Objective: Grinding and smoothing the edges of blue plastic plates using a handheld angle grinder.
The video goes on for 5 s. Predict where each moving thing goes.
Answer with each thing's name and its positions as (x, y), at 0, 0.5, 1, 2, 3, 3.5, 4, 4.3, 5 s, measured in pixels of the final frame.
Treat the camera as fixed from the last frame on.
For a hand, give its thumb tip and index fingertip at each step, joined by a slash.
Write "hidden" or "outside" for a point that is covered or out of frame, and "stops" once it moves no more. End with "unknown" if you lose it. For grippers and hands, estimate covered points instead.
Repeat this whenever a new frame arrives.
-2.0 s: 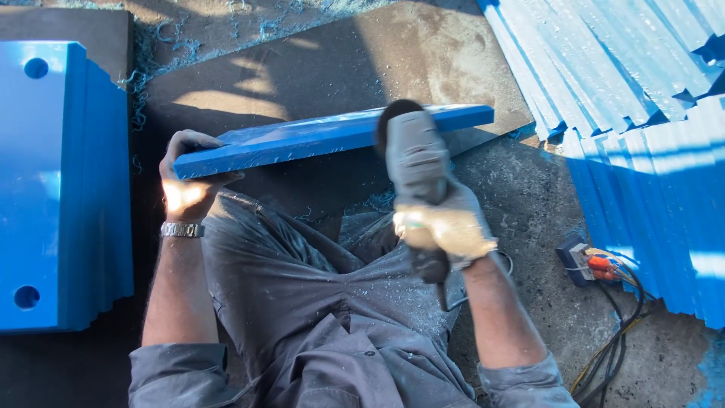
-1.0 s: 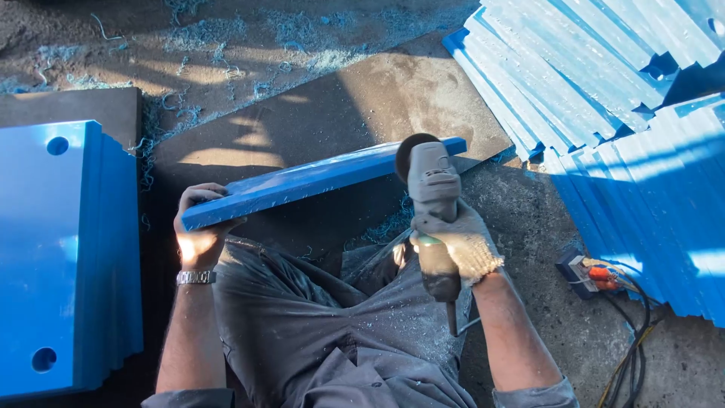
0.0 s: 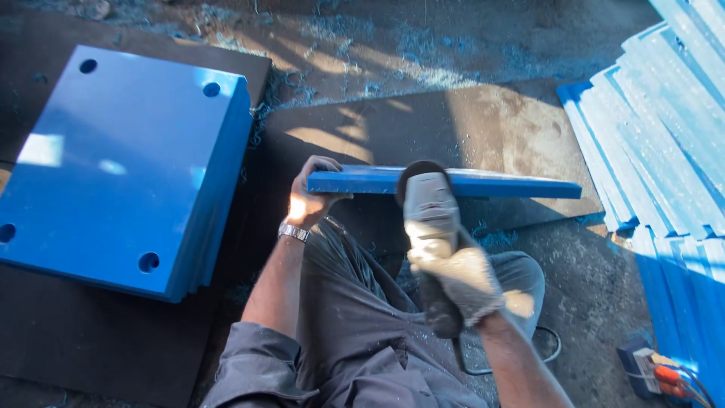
gray angle grinder: (433, 240) (489, 241) (410, 228) (378, 223) (361, 245) (485, 247) (541, 256) (637, 266) (624, 295)
blue plastic plate with corner holes: (444, 184) (443, 178) (442, 175) (441, 175) (445, 178) (446, 177) (436, 179) (440, 173) (444, 163)
left hand: (353, 199)/(337, 171) (353, 193)/(336, 166) (355, 190)/(335, 163) (352, 184)/(333, 161) (345, 193)/(337, 166) (358, 193)/(340, 166) (356, 189)/(340, 164) (362, 182)/(343, 154) (550, 175)/(563, 160)
right hand: (415, 260)/(423, 235) (457, 252)/(459, 242) (394, 249)/(404, 221) (361, 241)/(372, 216) (346, 244)/(351, 234) (478, 246)/(470, 245) (537, 250)/(525, 244) (594, 267)/(575, 258) (620, 291)/(589, 286)

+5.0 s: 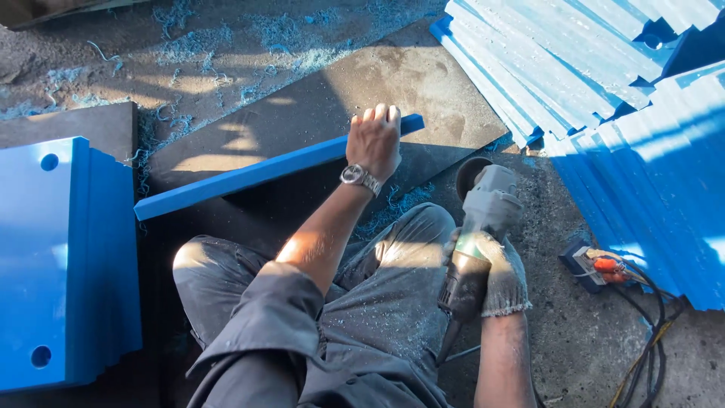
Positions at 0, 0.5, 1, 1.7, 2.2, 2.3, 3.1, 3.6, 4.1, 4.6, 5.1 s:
gray angle grinder: (481, 232) (519, 256) (470, 256) (441, 239) (463, 216) (463, 213) (405, 227) (466, 213) (319, 230) (386, 225) (274, 252)
blue plastic plate with corner holes: (281, 167) (294, 108) (284, 161) (286, 181) (289, 179) (288, 180) (288, 181) (289, 173) (280, 177) stops
left hand: (388, 140)/(391, 122) (313, 48)/(285, 8) (210, 195)/(170, 173) (218, 216)/(180, 193) (218, 211)/(182, 190) (219, 211)/(182, 190) (221, 213)/(184, 192) (220, 204)/(182, 183) (214, 210)/(178, 187) (212, 212)/(179, 190) (211, 214)/(176, 193)
right hand: (474, 231)/(455, 234) (521, 270)/(508, 238) (470, 277)/(452, 250) (428, 258)/(436, 228) (457, 229)/(451, 214) (457, 225)/(454, 211) (391, 253)/(390, 221) (445, 227)/(442, 218) (306, 263)/(319, 232) (375, 239)/(377, 229) (255, 282)/(273, 253)

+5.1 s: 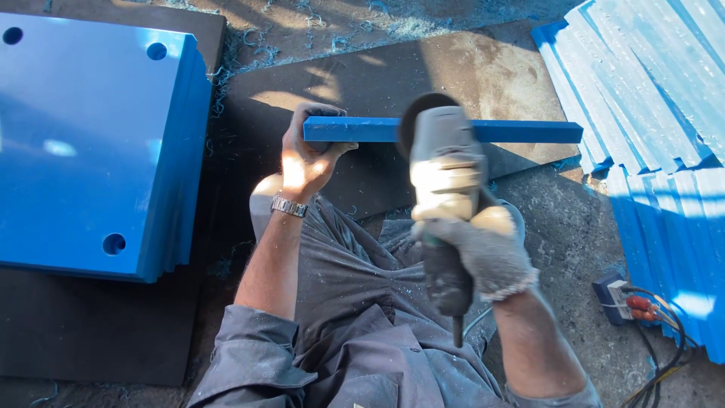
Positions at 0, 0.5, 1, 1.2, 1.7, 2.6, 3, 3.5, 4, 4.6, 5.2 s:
gray angle grinder: (445, 198) (374, 198) (395, 203) (361, 212) (392, 229) (556, 237) (620, 238) (643, 253) (636, 275) (582, 248) (577, 245)
blue plastic plate with corner holes: (442, 130) (449, 133) (446, 132) (452, 132) (453, 137) (445, 140) (441, 143) (472, 109) (456, 72) (486, 90) (507, 94)
left hand: (358, 145)/(334, 113) (358, 141)/(331, 114) (352, 145)/(332, 117) (356, 149)/(332, 115) (360, 151)/(336, 118) (366, 155)/(341, 120) (370, 157)/(345, 126) (395, 116)/(351, 81) (586, 78)/(599, 28) (588, 70)/(569, 52) (595, 80)/(585, 62)
right hand: (428, 222)/(432, 199) (355, 227)/(369, 187) (376, 229)/(385, 196) (340, 236)/(353, 203) (380, 233)/(380, 219) (558, 239)/(533, 217) (649, 243)/(605, 219) (643, 247)/(609, 230) (658, 296)/(620, 258) (559, 272)/(599, 253) (548, 269)/(580, 250)

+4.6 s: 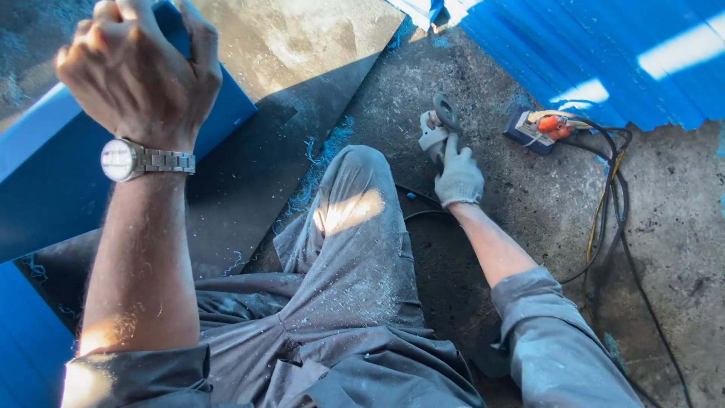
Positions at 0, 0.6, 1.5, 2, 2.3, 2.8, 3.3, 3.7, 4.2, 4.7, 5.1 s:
gray angle grinder: (441, 138) (437, 139) (425, 140) (413, 158) stops
blue plastic plate with corner holes: (85, 164) (93, 161) (63, 184) outside (57, 326) (128, 371) (136, 337) outside outside outside outside
left hand: (186, 29)/(139, 30) (187, 44)/(150, 36) (205, 32)/(160, 28) (18, 218)/outside outside outside outside outside outside outside outside
right hand: (439, 177)/(455, 133) (431, 180)/(440, 142) (417, 186)/(434, 159) (300, 190)/(305, 169) (229, 188)/(238, 179) (250, 221)/(275, 213) (211, 200)/(241, 199) (10, 306)/(58, 286) outside outside outside

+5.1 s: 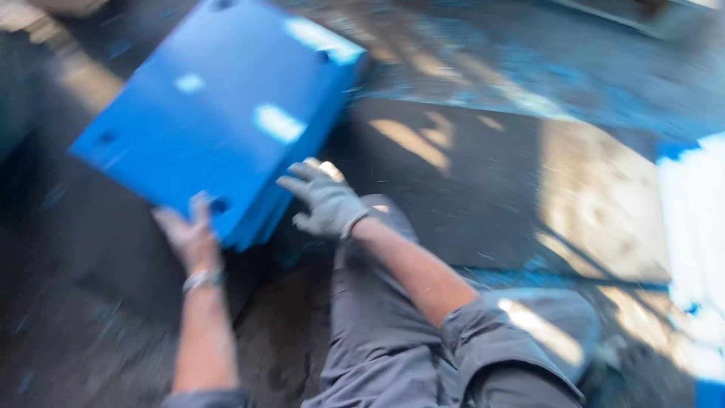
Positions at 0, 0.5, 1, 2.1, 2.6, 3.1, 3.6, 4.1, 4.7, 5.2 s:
blue plastic plate with corner holes: (215, 119) hidden hidden hidden hidden (251, 110) stops
blue plastic plate with corner holes: hidden outside outside outside outside (703, 316) (582, 250) (580, 225) (568, 215) (581, 198)
left hand: (201, 198)/(156, 207) (536, 299)/(543, 278) outside outside outside (495, 236)/(490, 226) (450, 220)/(444, 212) (445, 213)/(449, 196) (356, 329)/(354, 311) (385, 293)/(382, 279)
right hand: (300, 218)/(282, 177) (617, 347)/(648, 338) outside outside outside (669, 373)/(685, 349) (620, 307)/(607, 266) (546, 212)/(556, 199) (529, 207)/(553, 189) (531, 201)/(548, 190)

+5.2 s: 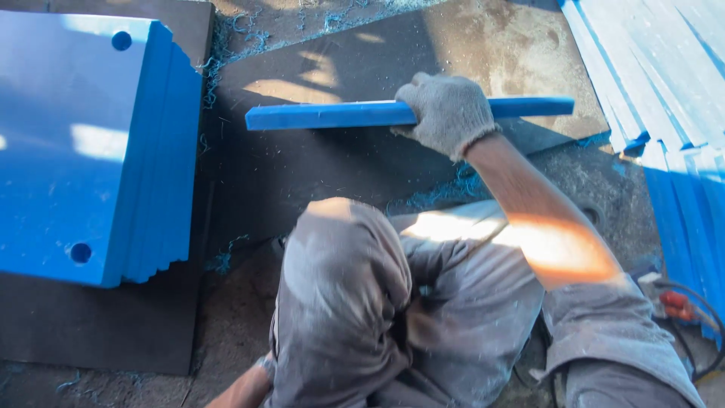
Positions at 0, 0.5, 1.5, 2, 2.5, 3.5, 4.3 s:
gray angle grinder: (603, 267) (603, 267) (603, 267) (603, 267) hidden hidden (591, 251)
blue plastic plate with corner holes: (408, 112) (397, 112) (412, 145) (425, 140) (415, 132) (410, 145) (427, 141)
left hand: (320, 278)/(315, 263) (316, 242)/(312, 230) (326, 167)/(305, 134) (379, 157)/(355, 126) (372, 150)/(340, 117) (411, 165)/(393, 133) (461, 149)/(442, 125)
right hand: (393, 128)/(405, 108) (390, 136)/(400, 115) (394, 156)/(407, 130) (413, 156)/(430, 132) (480, 149)/(512, 136) (491, 161)/(518, 140) (548, 266)/(585, 273)

